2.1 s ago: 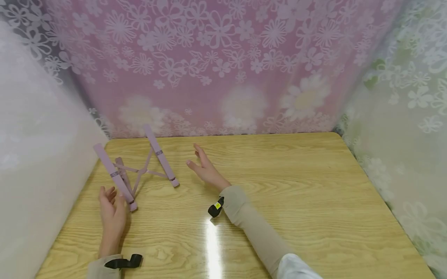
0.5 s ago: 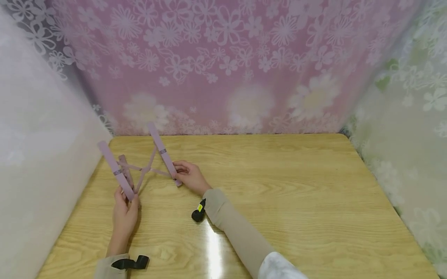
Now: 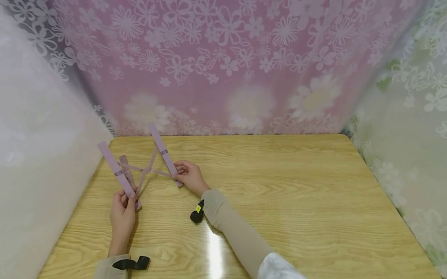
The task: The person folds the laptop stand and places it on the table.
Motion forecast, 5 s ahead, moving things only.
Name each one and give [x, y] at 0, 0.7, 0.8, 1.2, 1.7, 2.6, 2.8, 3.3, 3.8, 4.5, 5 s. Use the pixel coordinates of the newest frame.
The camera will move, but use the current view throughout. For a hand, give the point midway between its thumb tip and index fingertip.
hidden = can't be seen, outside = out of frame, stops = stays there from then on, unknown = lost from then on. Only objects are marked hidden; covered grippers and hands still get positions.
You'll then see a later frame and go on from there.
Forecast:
purple folding laptop stand: [147, 170] [147, 170] [148, 170] [149, 170] [152, 172] [155, 174] [156, 174] [160, 176] [165, 177] [175, 179] [184, 179]
left hand: [137, 190] [137, 191] [137, 191] [137, 191] [139, 191] [142, 192] [144, 192] [147, 192] [152, 193] [161, 194] [169, 194]
right hand: [178, 170] [178, 171] [178, 171] [180, 173] [182, 175] [184, 181] [185, 181] [189, 183] [194, 185] [204, 189] [212, 191]

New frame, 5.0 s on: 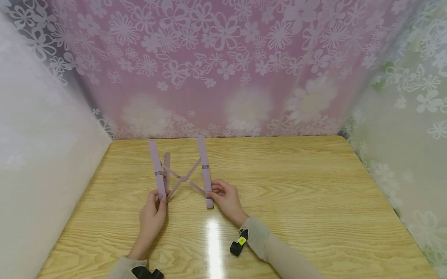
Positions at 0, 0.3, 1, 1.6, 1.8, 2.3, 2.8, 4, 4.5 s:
purple folding laptop stand: [184, 178] [189, 179] [199, 180] [205, 180] [206, 181] [212, 181] [216, 179] [232, 174] [233, 174]
left hand: [170, 194] [175, 194] [184, 194] [190, 194] [192, 194] [197, 194] [202, 192] [218, 188] [218, 187]
right hand: [212, 189] [217, 190] [227, 192] [233, 193] [235, 193] [240, 194] [245, 193] [260, 186] [261, 185]

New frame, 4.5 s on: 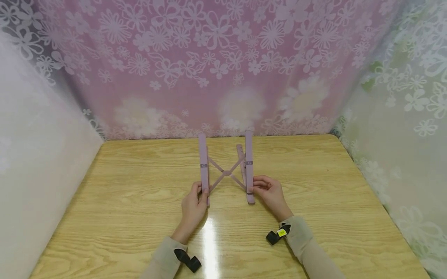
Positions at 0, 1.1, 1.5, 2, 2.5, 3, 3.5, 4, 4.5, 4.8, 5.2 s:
left hand: [212, 187] [213, 189] [212, 187] [204, 176] [205, 169] [208, 168] [207, 166] [208, 165] [210, 165] stops
right hand: [255, 184] [256, 185] [257, 183] [263, 173] [258, 164] stops

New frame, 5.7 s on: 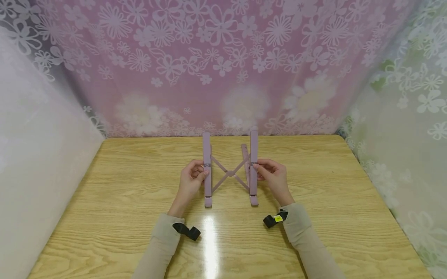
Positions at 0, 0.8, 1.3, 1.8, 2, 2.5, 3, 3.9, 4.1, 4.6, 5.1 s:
left hand: [213, 168] [212, 168] [214, 169] [215, 169] [215, 169] [216, 169] [218, 168] [221, 168] [223, 168] [227, 168] [229, 167]
right hand: [260, 164] [259, 165] [254, 166] [254, 166] [254, 166] [254, 166] [252, 166] [250, 165] stops

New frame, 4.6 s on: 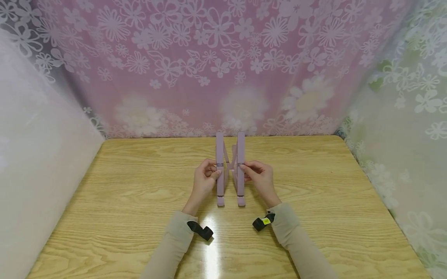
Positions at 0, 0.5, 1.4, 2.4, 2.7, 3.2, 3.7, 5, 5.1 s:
right hand: [247, 166] [246, 165] [243, 165] [241, 165] [241, 166] [239, 164] [238, 164] [246, 158] [247, 156]

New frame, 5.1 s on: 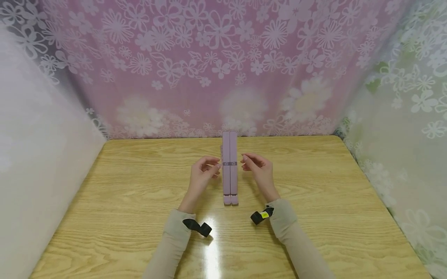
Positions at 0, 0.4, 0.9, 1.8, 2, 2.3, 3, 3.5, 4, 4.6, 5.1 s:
left hand: [224, 163] [232, 169] [239, 184] [241, 203] [241, 204] [241, 204] [242, 203] [242, 203] [241, 204] [238, 203] [231, 203]
right hand: [248, 156] [250, 143] [244, 133] [233, 135] [232, 136] [232, 136] [233, 136] [232, 136] [235, 135] [242, 135] [244, 137]

